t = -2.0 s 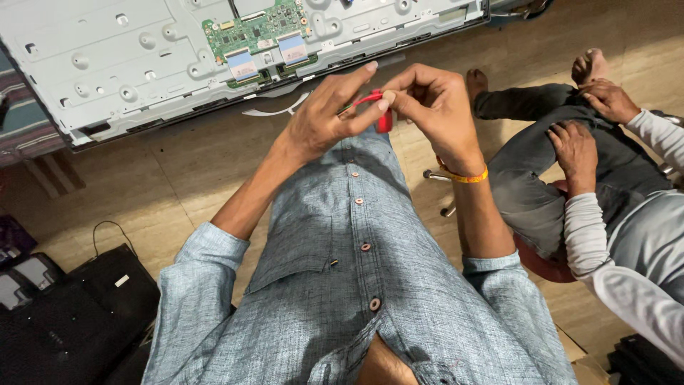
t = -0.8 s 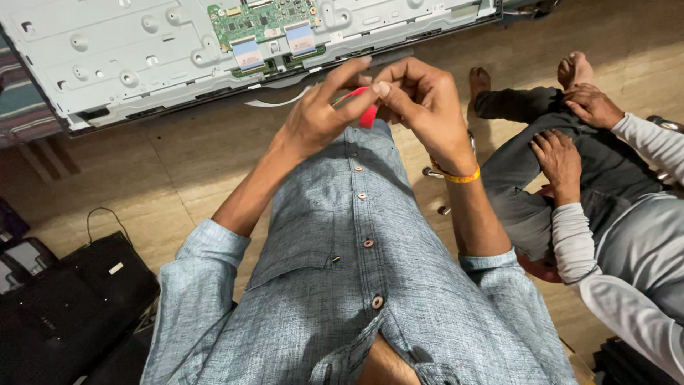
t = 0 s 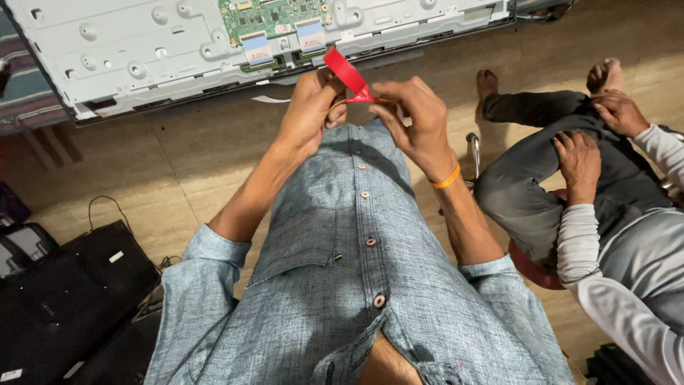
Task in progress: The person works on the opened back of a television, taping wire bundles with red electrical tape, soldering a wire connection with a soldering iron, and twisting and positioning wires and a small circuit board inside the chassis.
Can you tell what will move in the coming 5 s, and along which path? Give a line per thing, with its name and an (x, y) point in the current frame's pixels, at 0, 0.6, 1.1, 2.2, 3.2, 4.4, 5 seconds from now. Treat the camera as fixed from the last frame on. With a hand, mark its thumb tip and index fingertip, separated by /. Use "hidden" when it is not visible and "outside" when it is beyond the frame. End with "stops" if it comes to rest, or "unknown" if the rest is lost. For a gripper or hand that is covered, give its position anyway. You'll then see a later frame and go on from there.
red electrical tape roll: (345, 71) (370, 115) (359, 139) (377, 136) (370, 79) (400, 127) (380, 102)
multicoloured wire bundle: (361, 99) (371, 97) (371, 107) (372, 113) (382, 105) (380, 98) (356, 89)
blue-handled wire cutters: outside outside outside outside outside outside (392, 37)
left hand: (344, 76)/(348, 89) (362, 102)/(375, 71) (368, 124)/(389, 107) (381, 126)/(387, 99) (378, 106)/(374, 84) (372, 110)/(377, 111) (357, 91)/(354, 91)
right hand: (373, 107)/(377, 95) (390, 97)/(390, 90) (386, 104)/(383, 100) (392, 109)/(384, 95) (378, 108)/(389, 102) (396, 138)/(396, 106) unknown

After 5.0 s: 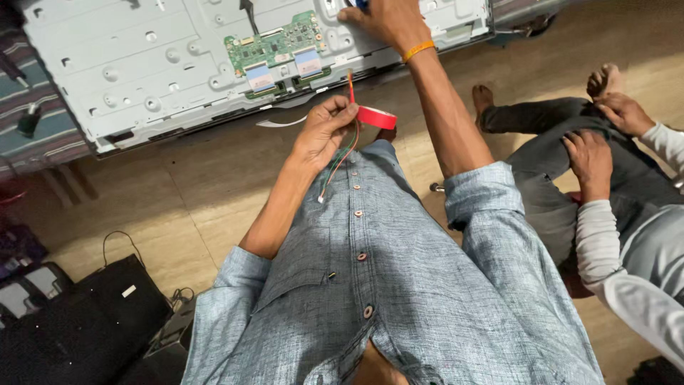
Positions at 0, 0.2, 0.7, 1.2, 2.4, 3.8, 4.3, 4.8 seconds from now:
red electrical tape roll: (376, 118) (381, 105) (385, 73) (395, 87) (373, 79) hidden hidden hidden
multicoloured wire bundle: (353, 107) (353, 104) (366, 94) (373, 97) (355, 100) (385, 89) (382, 91) (474, 98)
blue-handled wire cutters: (381, 56) (390, 72) (410, 109) (396, 126) hidden outside stops
left hand: (353, 109)/(351, 109) (356, 103)/(357, 104) (359, 85)/(362, 91) (371, 95)/(372, 97) (349, 93)/(351, 97) (396, 108)/(395, 106) (424, 91)/(417, 89) (370, 160)/(376, 170)

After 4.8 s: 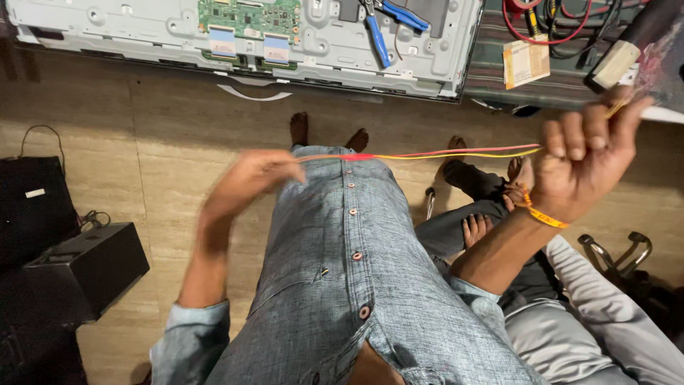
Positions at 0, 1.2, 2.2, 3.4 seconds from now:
multicoloured wire bundle: (411, 155) (276, 89) (185, 21) outside
left hand: (298, 171)/(303, 181) (22, 87)/(41, 86) outside outside
right hand: (643, 107)/(609, 112) (536, 16)/(523, 8) outside outside

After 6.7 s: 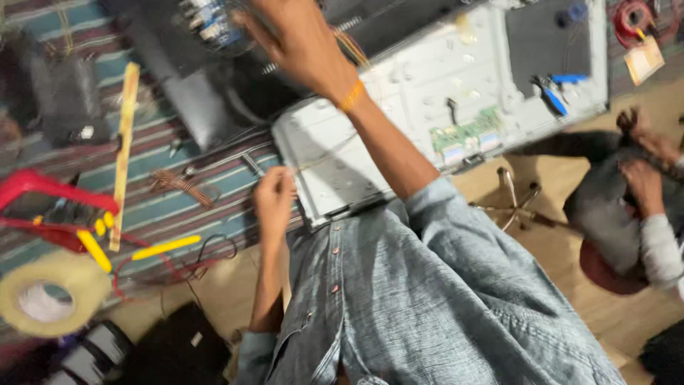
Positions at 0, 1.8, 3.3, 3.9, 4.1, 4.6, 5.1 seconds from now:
multicoloured wire bundle: (353, 59) (373, 98) stops
small green and black circuit board: hidden outside (558, 54) (554, 60) (555, 57) (544, 64) (547, 63)
left hand: (290, 170)/(295, 172) (441, 121)/(438, 117) (541, 70)/(530, 44) (524, 84)/(528, 50) (506, 88)/(520, 51) (502, 93)/(521, 67) (509, 93)/(524, 66)
right hand: (263, 34)/(263, 15) (512, 8)/outside (556, 67)/(555, 59) (541, 84)/(548, 61) (522, 98)/(530, 71) (574, 85)/(572, 75) (561, 92)/(561, 81)

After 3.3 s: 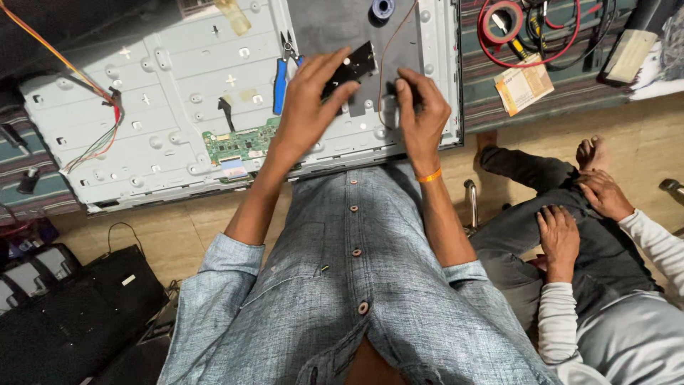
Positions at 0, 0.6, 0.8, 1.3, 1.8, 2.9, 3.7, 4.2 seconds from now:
small green and black circuit board: (348, 70) (371, 76) (370, 73) (371, 80) (370, 81) (392, 78) (391, 70) (358, 64)
left hand: (351, 86)/(345, 50) (368, 98)/(363, 57) (355, 98)/(359, 57) (355, 103)/(364, 76) (359, 105)/(364, 76) (362, 97)/(378, 77) (363, 91)/(375, 66) (350, 83)/(348, 56)
right hand: (399, 83)/(402, 72) (378, 101)/(384, 74) (356, 114)/(358, 83) (421, 109)/(418, 95) (409, 114)/(406, 101) (399, 106)/(417, 75) (400, 90)/(413, 65) (376, 126)/(392, 118)

